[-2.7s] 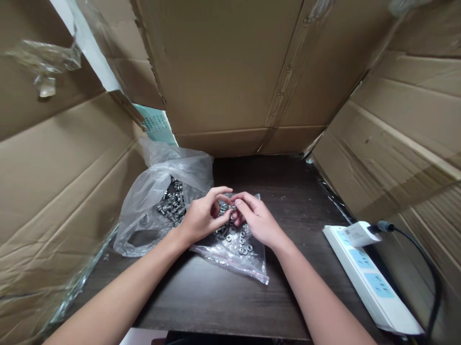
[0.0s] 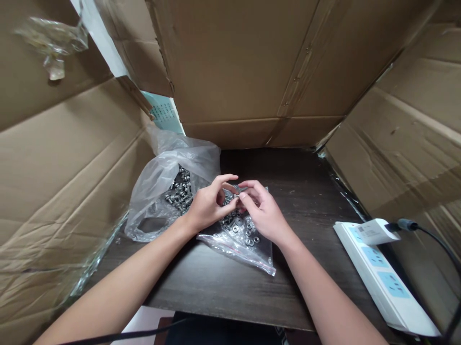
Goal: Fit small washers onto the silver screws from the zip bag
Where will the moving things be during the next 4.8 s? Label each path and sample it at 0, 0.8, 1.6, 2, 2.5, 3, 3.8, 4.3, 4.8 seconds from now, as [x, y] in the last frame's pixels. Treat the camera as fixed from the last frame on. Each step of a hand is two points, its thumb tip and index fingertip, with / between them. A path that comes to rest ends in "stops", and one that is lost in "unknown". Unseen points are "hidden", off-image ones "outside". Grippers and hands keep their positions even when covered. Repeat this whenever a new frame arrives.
right hand: [238, 195]/[238, 189] [236, 199]/[239, 187] [241, 199]/[244, 181] [240, 194]/[239, 187] [238, 197]/[235, 190] [239, 192]/[236, 190] [239, 189]/[237, 193] [237, 196]/[238, 188] [247, 183]/[241, 192]

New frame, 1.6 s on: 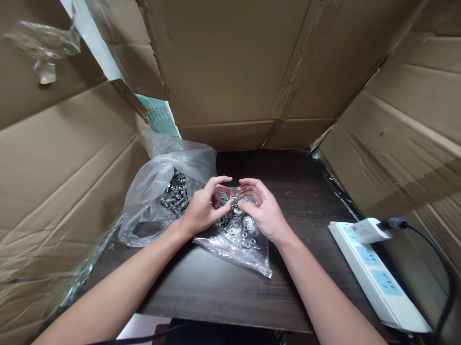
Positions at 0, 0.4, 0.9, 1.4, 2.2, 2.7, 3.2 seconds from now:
right hand: [237, 202]/[240, 183] [236, 197]/[235, 190] [234, 199]/[231, 192] [235, 194]/[232, 192] [235, 191]/[233, 195] [233, 199]/[234, 190] [242, 185]/[238, 194]

